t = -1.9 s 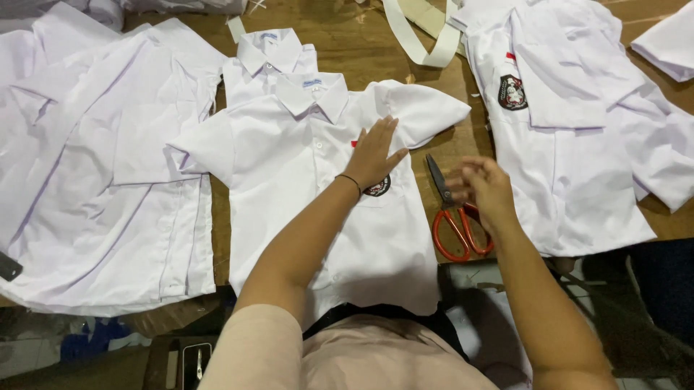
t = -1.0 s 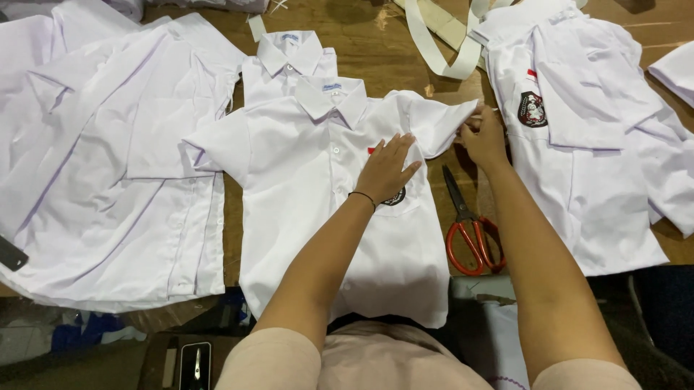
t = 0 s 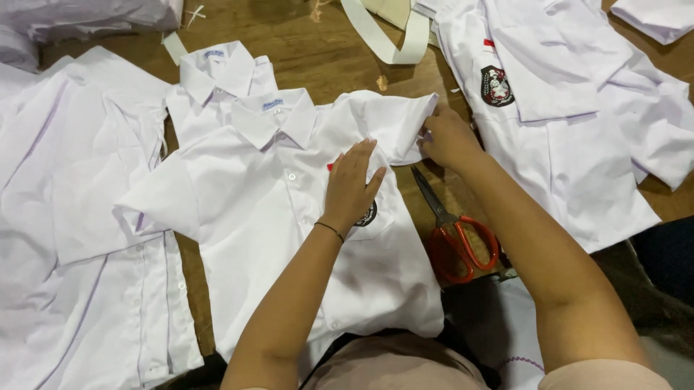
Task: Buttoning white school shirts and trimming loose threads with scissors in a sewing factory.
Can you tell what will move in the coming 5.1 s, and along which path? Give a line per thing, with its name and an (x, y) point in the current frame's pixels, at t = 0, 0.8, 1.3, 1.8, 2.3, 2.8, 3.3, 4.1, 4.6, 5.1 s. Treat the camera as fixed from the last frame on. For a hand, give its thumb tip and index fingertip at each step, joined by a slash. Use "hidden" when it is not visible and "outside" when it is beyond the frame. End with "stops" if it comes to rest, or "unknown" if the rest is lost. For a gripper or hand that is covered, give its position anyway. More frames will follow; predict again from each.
left hand: (385, 168)/(374, 143) (431, 133)/(443, 112) (408, 166)/(399, 133) (412, 180)/(405, 142) (375, 120)/(377, 104) (362, 112)/(357, 106) (390, 130)/(385, 115) (407, 143)/(391, 117) (401, 144)/(385, 115) (382, 157)/(370, 128)
right hand: (422, 143)/(425, 137) (451, 145)/(447, 137) (453, 145)/(458, 145) (464, 174)/(459, 158) (438, 112)/(444, 124) (460, 113)/(462, 123) (451, 121)/(450, 120) (452, 163)/(465, 143) (462, 166)/(471, 141) (432, 151)/(443, 128)

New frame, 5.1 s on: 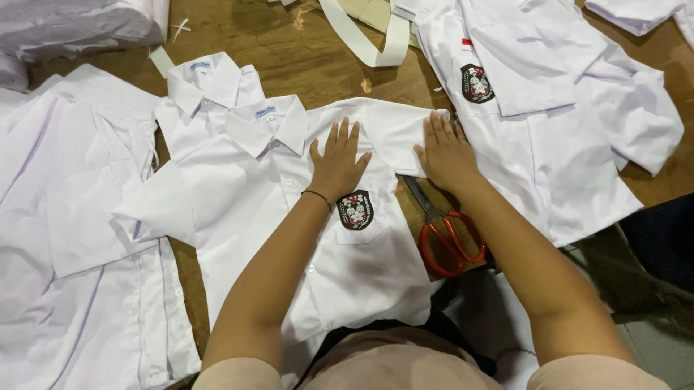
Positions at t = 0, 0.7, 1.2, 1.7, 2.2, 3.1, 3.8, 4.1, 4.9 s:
white short-sleeved school shirt with badge: (306, 222) (297, 229) (297, 231) (297, 234) (283, 246) (250, 259) (241, 254) (250, 251) (219, 279)
left hand: (369, 153)/(357, 126) (390, 227)/(391, 198) (387, 227)/(388, 198) (388, 229)/(389, 200) (328, 284)/(332, 258) (146, 252)/(128, 235) (120, 263)/(111, 278) (122, 278)/(109, 252) (115, 288)/(105, 280)
right hand: (418, 145)/(428, 122) (396, 150)/(398, 150) (395, 178)/(396, 174) (427, 159)/(430, 153) (456, 186)/(457, 185) (165, 256)/(164, 253) (167, 215)/(146, 218) (163, 217)/(146, 221) (99, 263)/(93, 266)

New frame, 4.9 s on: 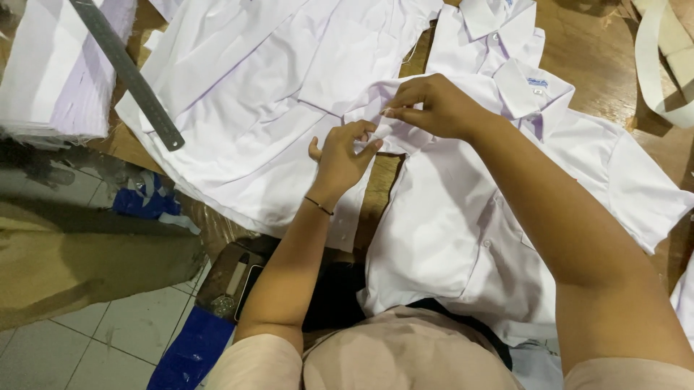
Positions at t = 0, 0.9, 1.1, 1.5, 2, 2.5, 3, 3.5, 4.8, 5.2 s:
white short-sleeved school shirt with badge: (490, 204) (480, 208) (478, 200) (483, 195) (488, 197) (489, 198) (484, 205) (484, 201) (502, 228) (501, 229)
left hand: (379, 145)/(376, 133) (371, 144)/(372, 141) (363, 153)/(363, 151) (371, 156)/(367, 141) (379, 162)/(370, 156) (392, 159)/(386, 157) (395, 167)/(387, 162) (369, 153)/(356, 158) (388, 268)/(393, 249) (393, 294)/(386, 266)
right hand: (390, 116)/(383, 115) (388, 132)/(386, 127) (420, 86)/(423, 84) (425, 80)/(433, 85) (418, 61)/(420, 47) (372, 126)/(360, 110) (378, 110)/(375, 104) (363, 66)/(363, 74) (464, 201)/(467, 194) (447, 183)/(451, 185)

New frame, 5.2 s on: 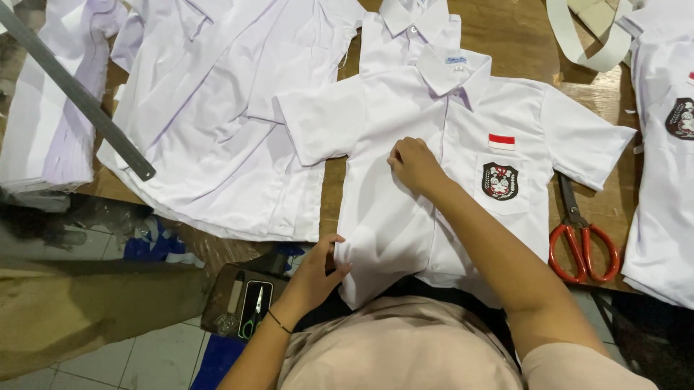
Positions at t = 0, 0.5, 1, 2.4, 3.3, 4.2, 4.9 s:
white short-sleeved school shirt with badge: (439, 190) (442, 187) (445, 184) (442, 174) (443, 170) (441, 177) (447, 171)
left hand: (350, 265)/(343, 243) (354, 278)/(357, 268) (342, 300)/(348, 282) (446, 41)/(426, 48) (469, 73)/(457, 76) (469, 75)/(459, 80) (455, 129)/(459, 105)
right hand: (391, 161)/(396, 163) (525, 86)/(523, 85) (501, 81)/(503, 76) (481, 59)/(486, 61) (480, 58)/(501, 56) (451, 160)/(454, 156) (466, 123)/(464, 116)

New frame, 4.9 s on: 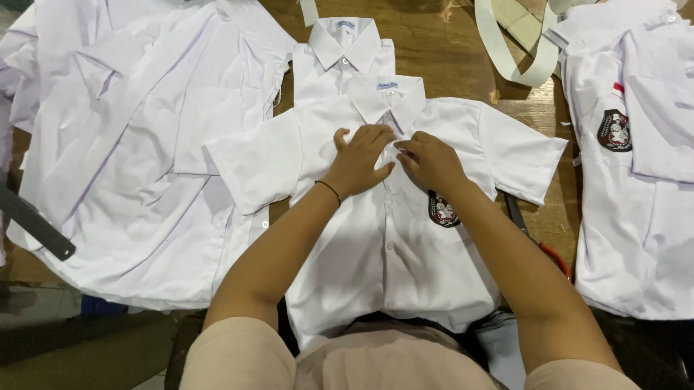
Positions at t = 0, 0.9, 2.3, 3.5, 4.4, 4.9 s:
white short-sleeved school shirt with badge: (390, 208) (388, 206) outside (409, 202) (435, 200) (419, 182)
left hand: (392, 165)/(394, 139) (323, 114)/(313, 100) (291, 21)/(289, 9) (290, 273)/(251, 250) (318, 252)/(292, 204) (254, 184)/(232, 128)
right hand: (403, 158)/(401, 149) (444, 113)/(456, 101) outside (541, 172)/(556, 162) (566, 183)/(588, 163) (595, 202)/(617, 193)

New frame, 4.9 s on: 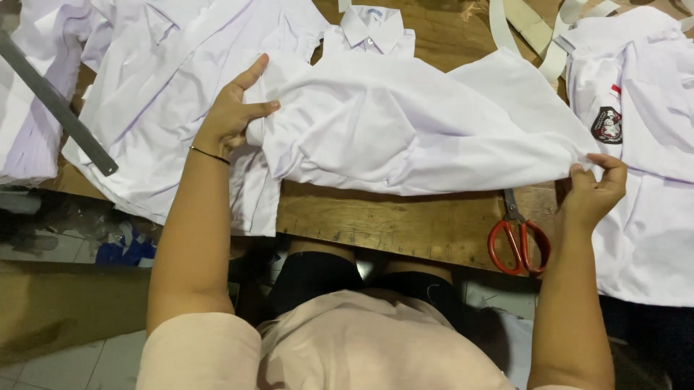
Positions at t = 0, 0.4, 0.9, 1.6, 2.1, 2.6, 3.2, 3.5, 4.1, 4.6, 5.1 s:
white short-sleeved school shirt with badge: (418, 128) (416, 139) (407, 139) (406, 167) (398, 173) (399, 168) (408, 159) (410, 153) (399, 153) stops
left hand: (279, 107)/(267, 61) (320, 148)/(310, 114) (300, 195)/(302, 181) (262, 243)/(269, 236) (271, 110)/(265, 96) (297, 81)/(281, 95) (289, 69)/(286, 73) (305, 43)/(290, 54) (379, 144)/(379, 115) (388, 158)/(386, 132) (386, 157)/(384, 132)
right hand: (573, 169)/(591, 160) (547, 193)/(550, 180) (549, 181)/(559, 176) (540, 224)/(543, 226) (537, 116)/(538, 111) (532, 88)/(536, 92) (548, 92)/(550, 98) (543, 95)/(547, 101) (463, 96)/(472, 92) (472, 87)/(474, 89) (457, 87)/(457, 84)

